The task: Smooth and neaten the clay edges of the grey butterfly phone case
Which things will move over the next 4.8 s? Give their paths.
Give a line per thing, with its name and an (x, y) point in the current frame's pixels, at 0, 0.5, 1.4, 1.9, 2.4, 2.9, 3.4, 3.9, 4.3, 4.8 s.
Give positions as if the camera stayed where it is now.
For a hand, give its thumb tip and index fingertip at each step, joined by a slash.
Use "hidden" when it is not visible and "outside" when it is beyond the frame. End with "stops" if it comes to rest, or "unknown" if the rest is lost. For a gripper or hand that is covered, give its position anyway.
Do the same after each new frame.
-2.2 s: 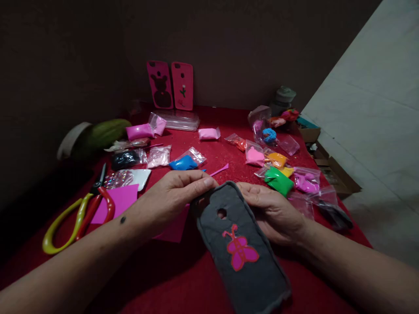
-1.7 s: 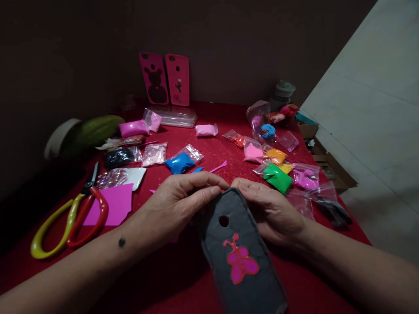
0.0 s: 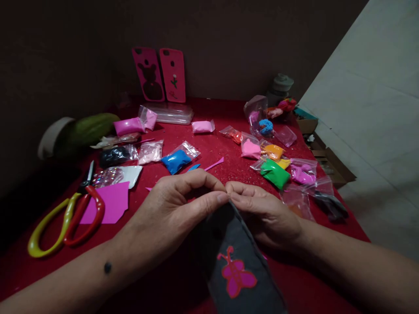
grey clay phone case with pink butterfly: (237, 262) (239, 260) (239, 260) (239, 258) (238, 254) (237, 255) (237, 243) (237, 246) stops
left hand: (227, 194)/(229, 200) (223, 197)/(225, 205) (221, 196)/(226, 200) (217, 193)/(222, 198) (221, 192)/(222, 195) (219, 193)/(223, 197) (214, 189)/(218, 193) (214, 190)/(216, 195) (218, 191)/(219, 193) (206, 181)/(204, 194)
right hand: (229, 197)/(236, 205) (231, 197)/(235, 205) (228, 192)/(235, 202) (231, 190)/(236, 200) (232, 187)/(237, 198) (231, 187)/(235, 198) (233, 181)/(240, 194) stops

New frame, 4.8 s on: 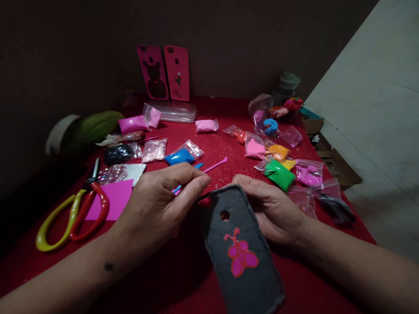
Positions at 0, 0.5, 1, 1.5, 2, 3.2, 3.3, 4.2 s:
grey clay phone case with pink butterfly: (241, 249) (240, 247) (244, 263) (250, 269) (251, 262) (249, 253) stops
pink plastic sculpting tool: (215, 166) (215, 166) (215, 166) (229, 162) (200, 140) (207, 198) (208, 197) (210, 195)
left hand: (210, 181)/(208, 194) (214, 192)/(214, 197) (197, 168)/(199, 175) (226, 171)/(223, 160) (208, 145)/(208, 159) (216, 197)/(225, 203) stops
right hand: (236, 182)/(242, 194) (236, 183)/(244, 194) (233, 193)/(241, 203) (236, 197)/(242, 205) (234, 195)/(244, 203) (234, 188)/(244, 197) stops

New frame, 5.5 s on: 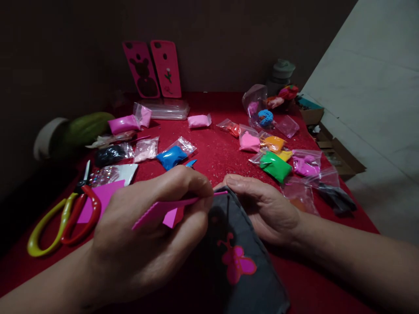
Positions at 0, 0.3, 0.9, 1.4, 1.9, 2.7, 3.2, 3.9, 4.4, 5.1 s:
pink plastic sculpting tool: (183, 203) (186, 203) (186, 205) (186, 207) (185, 207) (177, 204) (164, 190) (207, 168) (216, 168) (214, 174)
left hand: (201, 205)/(208, 209) (204, 200)/(211, 206) (201, 205)/(211, 209) (199, 205)/(211, 212) (199, 206)/(211, 211) (199, 199)/(207, 206) (194, 189)/(202, 194) (203, 179)/(215, 175) (217, 191)/(220, 181) (204, 171)/(212, 166)
right hand: (224, 185)/(232, 193) (224, 184)/(231, 193) (225, 185)/(233, 192) (224, 184)/(234, 192) (225, 184)/(235, 191) (226, 181)/(237, 191) (227, 187)/(230, 198) (244, 186)/(245, 201) (242, 178)/(244, 192) (242, 179)/(239, 191)

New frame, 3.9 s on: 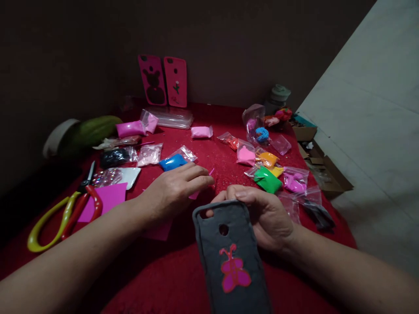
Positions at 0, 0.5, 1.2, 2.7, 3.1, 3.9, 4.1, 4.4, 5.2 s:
grey clay phone case with pink butterfly: (232, 261) (232, 257) (231, 256) (226, 253) (227, 250) (227, 250) (227, 249) (227, 251) (225, 259)
pink plastic sculpting tool: (207, 179) (215, 179) (213, 185) stops
left hand: (202, 189)/(214, 185) (214, 200)/(217, 191) (204, 181)/(212, 177) (211, 192)/(214, 198) (208, 194)/(209, 199) (202, 192)/(203, 199) (202, 192)/(205, 198) (205, 192)/(205, 200) (219, 196)/(219, 200)
right hand: (239, 198)/(239, 212) (238, 192)/(238, 204) (238, 192)/(235, 202) (231, 184)/(233, 198) (231, 184)/(232, 197) (232, 182)/(234, 192) (233, 182)/(234, 193) (231, 182)/(232, 195) (229, 188)/(231, 201)

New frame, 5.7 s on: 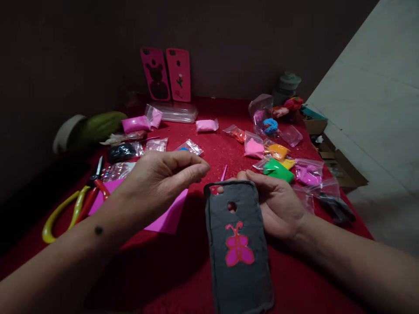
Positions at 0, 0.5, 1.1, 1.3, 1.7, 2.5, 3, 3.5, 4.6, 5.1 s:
grey clay phone case with pink butterfly: (238, 244) (238, 242) (238, 240) (238, 241) (237, 242) (235, 239) (218, 242) (225, 249) (228, 246) (227, 251)
left hand: (211, 169)/(213, 180) (213, 178)/(214, 187) (212, 181)/(209, 191) (209, 180)/(206, 188) (216, 184)/(217, 188) (211, 168)/(207, 186) (219, 181)/(220, 180) (234, 191)/(230, 174) (223, 189)/(234, 182) (233, 186)/(231, 191)
right hand: (244, 172)/(248, 187) (243, 173)/(246, 185) (245, 173)/(245, 184) (243, 173)/(244, 186) (241, 174)/(244, 188) (246, 171)/(246, 184) (248, 176)/(246, 189) (237, 184)/(232, 185) (235, 184)/(239, 191) (233, 186)/(238, 191)

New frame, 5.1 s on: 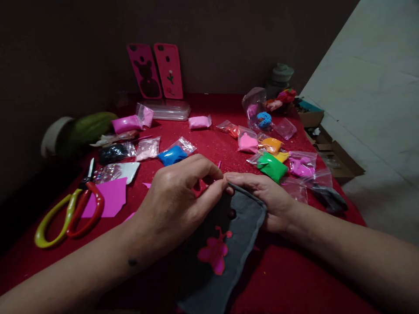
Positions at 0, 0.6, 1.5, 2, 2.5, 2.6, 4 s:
grey clay phone case with pink butterfly: (217, 247) (218, 250) (217, 251) (216, 251) (215, 247) (215, 246) (213, 217)
left hand: (222, 181)/(221, 187) (225, 182)/(227, 189) (226, 179)/(229, 187) (227, 176)/(232, 178) (218, 183)/(212, 196) (218, 184)/(213, 196) (211, 175)/(191, 195)
right hand: (224, 182)/(228, 186) (226, 189)/(225, 189) (225, 191)/(228, 190) (224, 187)/(225, 189) (224, 187)/(230, 192) (224, 186)/(230, 192) (232, 167)/(238, 173)

